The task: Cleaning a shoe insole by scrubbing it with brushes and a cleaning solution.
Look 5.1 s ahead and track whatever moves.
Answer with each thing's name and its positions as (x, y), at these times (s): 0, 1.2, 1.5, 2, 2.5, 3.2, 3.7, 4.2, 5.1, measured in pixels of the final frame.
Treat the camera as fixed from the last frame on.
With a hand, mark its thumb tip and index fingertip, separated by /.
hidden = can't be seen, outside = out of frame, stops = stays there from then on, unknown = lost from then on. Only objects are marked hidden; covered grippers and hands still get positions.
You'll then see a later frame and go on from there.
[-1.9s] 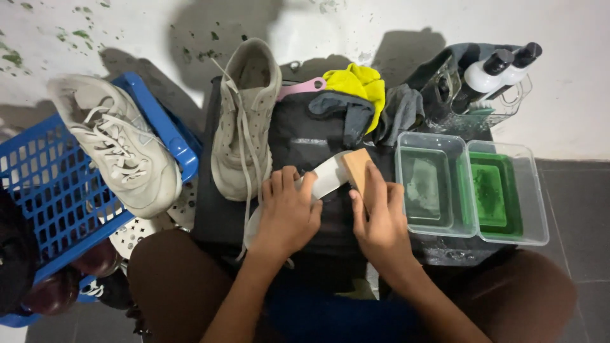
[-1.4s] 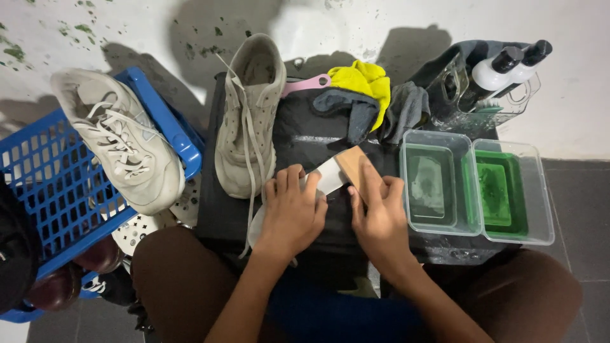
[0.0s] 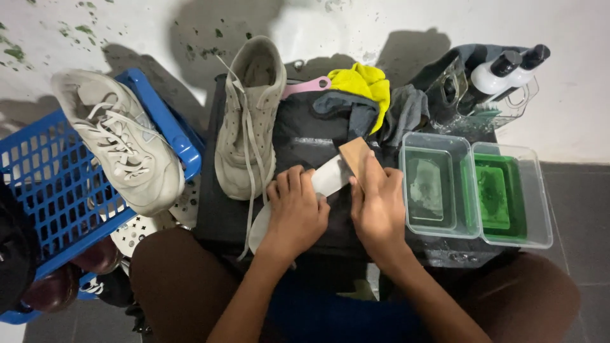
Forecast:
wooden scrub brush: (358, 161) (344, 167) (345, 165) (334, 174) (353, 161) (341, 167) (337, 166) (345, 164) (359, 159)
right hand: (356, 180)/(371, 155) (342, 187)/(354, 162) (345, 186)/(357, 159) (331, 197)/(343, 167) (350, 182)/(366, 154) (337, 190)/(351, 161) (337, 189)/(350, 161) (343, 187)/(354, 159) (353, 186)/(376, 154)

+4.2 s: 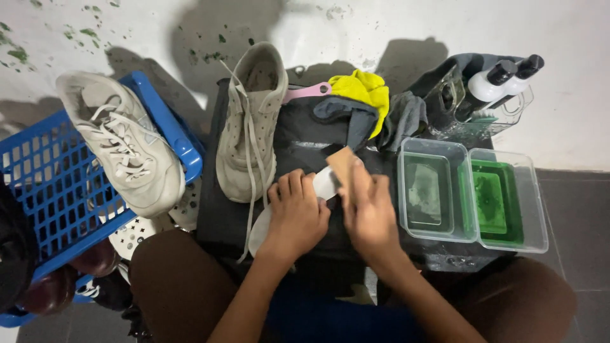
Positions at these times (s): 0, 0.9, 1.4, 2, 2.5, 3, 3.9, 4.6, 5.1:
wooden scrub brush: (345, 169) (359, 164) (353, 166) (354, 168) (353, 170) (359, 176) (340, 183) (340, 181) (352, 180)
right hand: (343, 192)/(354, 163) (353, 190)/(375, 159) (348, 186)/(364, 158) (349, 187)/(369, 159) (345, 198)/(367, 165) (351, 192)/(382, 166) (332, 201)/(355, 175) (334, 200)/(357, 176) (345, 197)/(367, 175)

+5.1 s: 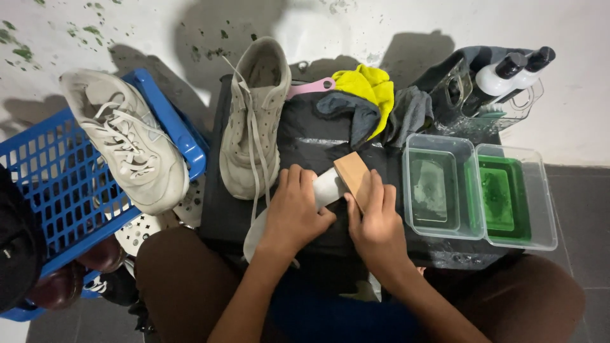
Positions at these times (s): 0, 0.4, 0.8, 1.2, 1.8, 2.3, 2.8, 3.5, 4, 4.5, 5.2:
wooden scrub brush: (355, 177) (371, 167) (387, 152) (376, 161) (380, 156) (365, 171) (351, 177) (354, 176) (340, 186) stops
white shoe insole: (322, 191) (324, 190) (326, 188) (326, 187) (289, 205) (289, 205) (323, 188) (321, 190) (319, 194) stops
left hand: (319, 213)/(311, 182) (319, 212)/(314, 181) (319, 211)/(318, 178) (325, 208)/(319, 175) (358, 152)/(355, 149) (343, 136)/(346, 128) (330, 202)/(318, 179) stops
right hand: (347, 195)/(370, 172) (362, 185)/(390, 164) (374, 174)/(409, 151) (365, 181)/(393, 156) (374, 163)/(401, 151) (357, 187)/(383, 166) (341, 202)/(368, 174) (346, 196)/(368, 171) (334, 207)/(353, 179) (334, 209)/(355, 178) (336, 207)/(358, 176)

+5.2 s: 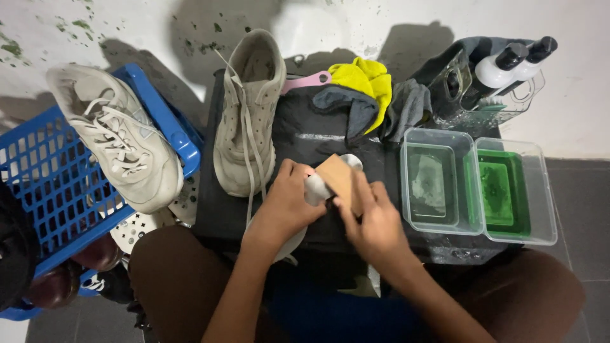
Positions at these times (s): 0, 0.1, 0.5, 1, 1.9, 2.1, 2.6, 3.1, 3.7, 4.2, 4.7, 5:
wooden scrub brush: (339, 179) (344, 178) (335, 181) (345, 174) (339, 176) (340, 175) (344, 176) (349, 180) (344, 179) (342, 176) (349, 167) (344, 171)
right hand: (334, 202)/(355, 171) (341, 200)/(358, 169) (330, 207)/(351, 175) (343, 196)/(362, 164) (337, 200)/(356, 166) (339, 198)/(356, 166) (337, 202)/(358, 171) (338, 200)/(364, 173) (336, 203)/(360, 174) (333, 199)/(358, 170) (344, 192)/(366, 163) (336, 194)/(359, 166)

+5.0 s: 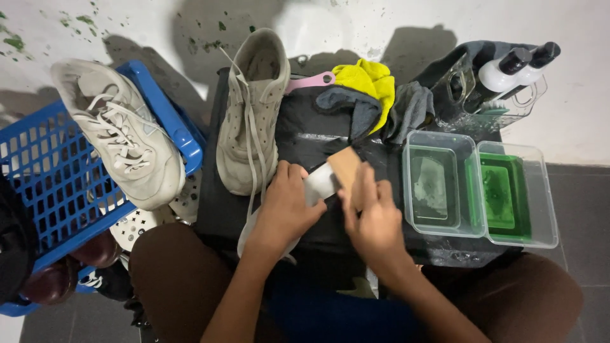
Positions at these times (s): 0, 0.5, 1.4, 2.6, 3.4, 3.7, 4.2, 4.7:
wooden scrub brush: (347, 171) (345, 171) (347, 169) (351, 163) (349, 165) (353, 161) (340, 167) (331, 177)
right hand: (338, 194)/(362, 166) (342, 192)/(362, 163) (344, 190)/(361, 158) (346, 186)/(369, 158) (345, 181)/(364, 154) (349, 181)/(369, 151) (339, 192)/(356, 159) (328, 199)/(347, 166)

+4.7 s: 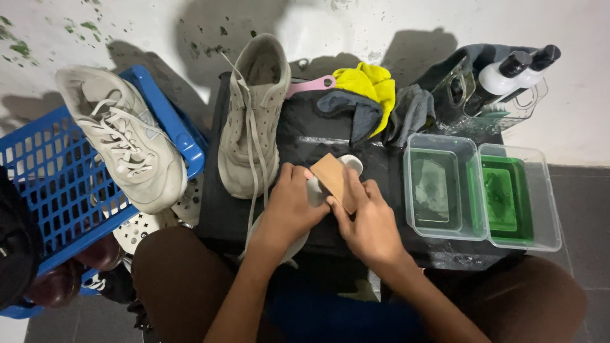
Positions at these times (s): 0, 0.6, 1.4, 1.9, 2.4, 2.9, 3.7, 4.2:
wooden scrub brush: (333, 179) (330, 180) (329, 180) (340, 170) (347, 169) (339, 177) (344, 180) (357, 171)
left hand: (329, 199)/(306, 181) (328, 199)/(303, 166) (327, 198)/(304, 167) (326, 201)/(305, 168) (326, 199)/(304, 167) (327, 200)/(310, 178) stops
right hand: (329, 202)/(348, 169) (329, 203)/(345, 168) (327, 202)/(343, 170) (339, 195)/(356, 161) (344, 191)/(363, 157) (337, 201)/(355, 169) (338, 201)/(359, 170) (347, 196)/(371, 165)

